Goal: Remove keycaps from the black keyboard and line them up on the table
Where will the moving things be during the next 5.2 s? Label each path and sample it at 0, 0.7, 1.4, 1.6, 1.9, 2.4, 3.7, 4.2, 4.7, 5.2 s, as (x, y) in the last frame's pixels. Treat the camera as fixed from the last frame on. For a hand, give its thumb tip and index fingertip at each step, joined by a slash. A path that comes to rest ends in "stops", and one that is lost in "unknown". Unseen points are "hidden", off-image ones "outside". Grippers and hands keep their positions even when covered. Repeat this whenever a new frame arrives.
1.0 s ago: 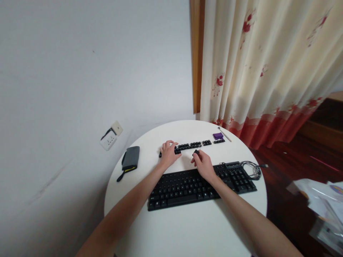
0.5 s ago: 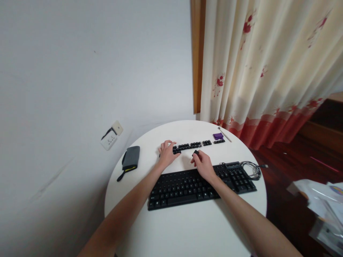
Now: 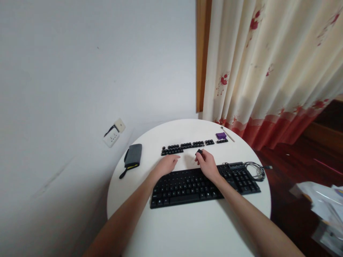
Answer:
wire keycap puller with black handle: (199, 152) (199, 152) (187, 167) (188, 170) (188, 176) (189, 169) (197, 156) (197, 155) (198, 155) (200, 153)
left hand: (176, 160)/(180, 158) (177, 162)/(182, 153) (186, 183)/(183, 180) (186, 186)/(184, 181) (188, 187)/(188, 181) (190, 186)/(187, 181) (191, 168)/(192, 166) (190, 166)/(194, 165) (190, 166)/(194, 165) (189, 164)/(191, 162)
right hand: (197, 153)/(198, 159) (196, 154)/(197, 160) (187, 170)/(189, 176) (188, 173)/(190, 179) (189, 179)/(190, 183) (187, 171)/(185, 177) (194, 156)/(193, 161) (193, 156)/(194, 162) (194, 156)/(195, 162) (197, 153)/(196, 159)

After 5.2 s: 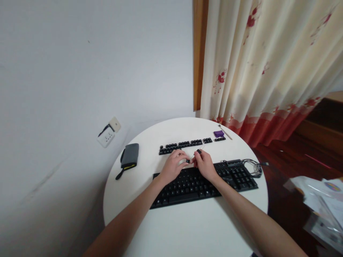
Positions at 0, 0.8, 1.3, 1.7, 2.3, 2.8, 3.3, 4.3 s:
wire keycap puller with black handle: (199, 151) (203, 149) (202, 149) (201, 150) (201, 149) (206, 148) (195, 155) (180, 170)
black keyboard: (203, 183) (203, 183) (203, 183) (203, 183) (203, 183) (203, 183) (194, 181) (194, 181)
black keycap: (188, 161) (184, 151) stops
left hand: (188, 163)/(189, 160) (186, 153)/(184, 144) (183, 151)/(181, 141) (183, 151)/(181, 141) (178, 151)/(177, 147) (191, 204)/(193, 167) (181, 189)/(185, 167) (182, 180)/(180, 178)
right hand: (195, 151)/(195, 158) (199, 148)/(197, 156) (198, 148)/(196, 156) (197, 149)/(196, 156) (198, 149)/(196, 157) (202, 146)/(200, 154) (190, 156)/(193, 161) (179, 174)/(181, 177)

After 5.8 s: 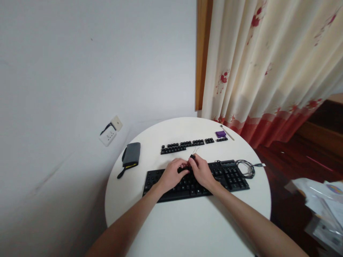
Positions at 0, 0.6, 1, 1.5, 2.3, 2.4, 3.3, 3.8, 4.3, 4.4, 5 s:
wire keycap puller with black handle: (192, 157) (195, 155) (196, 154) (213, 143) (214, 143) (214, 143) (214, 143) (216, 142) (216, 143) (215, 144) (191, 163)
black keycap: hidden (189, 165) (190, 166) (189, 152) (188, 148) stops
left hand: (188, 171)/(188, 167) (188, 168)/(191, 165) (190, 169)/(192, 167) (191, 155)/(191, 153) (189, 150)/(189, 142) (189, 150)/(188, 142) (165, 142)/(166, 140) (155, 147)/(158, 145) (157, 146)/(160, 145) (161, 147)/(164, 146) (184, 176)/(185, 173)
right hand: (190, 159)/(190, 164) (192, 157)/(192, 163) (193, 155)/(194, 162) (212, 143)/(207, 149) (213, 142)/(209, 148) (212, 142)/(209, 148) (212, 142)/(208, 149) (213, 142)/(210, 148) (213, 142)/(209, 148) (211, 143)/(208, 149) (190, 166)/(195, 171)

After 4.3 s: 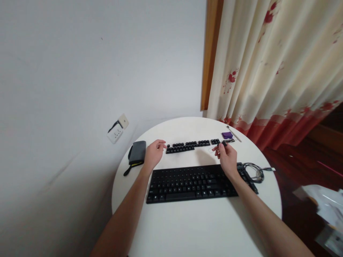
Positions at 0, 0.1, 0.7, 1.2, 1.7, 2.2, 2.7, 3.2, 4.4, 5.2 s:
wire keycap puller with black handle: (223, 144) (223, 145) (197, 164) (193, 171) (195, 163) (203, 155) (205, 154) (204, 154) (216, 147) (219, 144)
black keycap: hidden hidden hidden hidden hidden (196, 165) (197, 164) (197, 165) (194, 160) (197, 150)
left hand: (163, 145)/(166, 144) (167, 146)/(170, 145) (190, 176)/(191, 174) (192, 181)/(191, 178) (196, 180)/(194, 178) (198, 169)/(198, 166) (198, 166)/(202, 162) (198, 167)/(201, 165) (196, 163)/(197, 160) (199, 152)/(199, 142)
right hand: (221, 143)/(216, 149) (218, 144)/(215, 150) (196, 167)/(201, 171) (194, 174)/(193, 177) (194, 167)/(194, 171) (200, 157)/(200, 162) (202, 156)/(202, 160) (202, 156)/(202, 161) (212, 148)/(211, 155) (216, 144)/(214, 151)

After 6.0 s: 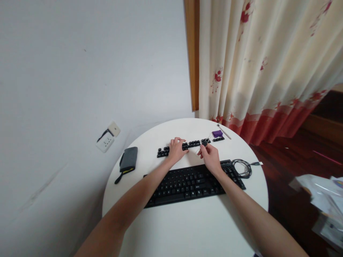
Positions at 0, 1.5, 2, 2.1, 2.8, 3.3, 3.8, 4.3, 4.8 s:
wire keycap puller with black handle: (205, 144) (202, 148) (209, 144) (212, 142) (223, 138) (219, 139) (195, 154) (186, 168) (186, 168)
left hand: (187, 151)/(186, 141) (186, 171)/(187, 175) (186, 171)/(187, 174) (186, 171)/(187, 174) (186, 162)/(189, 156) (193, 159)/(188, 152) (186, 163)/(188, 164) (183, 174)/(184, 178) (189, 180)/(186, 180)
right hand: (201, 145)/(201, 152) (199, 149)/(201, 155) (205, 144)/(207, 150) (208, 143)/(209, 149) (219, 138)/(217, 144) (215, 140)/(213, 145) (194, 156)/(196, 161) (184, 172)/(189, 177) (186, 172)/(188, 176)

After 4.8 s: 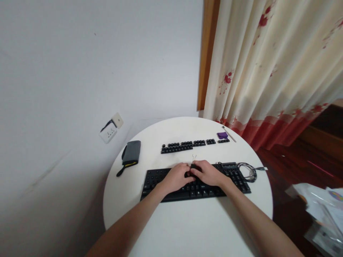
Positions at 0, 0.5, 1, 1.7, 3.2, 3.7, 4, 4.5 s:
wire keycap puller with black handle: (193, 166) (195, 161) (197, 156) (209, 148) (217, 145) (216, 145) (214, 144) (200, 160)
black keycap: hidden hidden (193, 166) (192, 161) (194, 147) stops
left hand: (194, 179)/(191, 178) (194, 177)/(192, 175) (193, 169)/(194, 166) (193, 164)/(194, 161) (194, 149)/(195, 138) (194, 149)/(194, 138) (187, 149)/(187, 150) (192, 170)/(195, 173)
right hand: (193, 170)/(194, 174) (192, 164)/(193, 169) (195, 158)/(196, 162) (205, 148)/(203, 155) (214, 143)/(211, 149) (213, 144)/(210, 149) (211, 144)/(210, 149) (199, 163)/(201, 167)

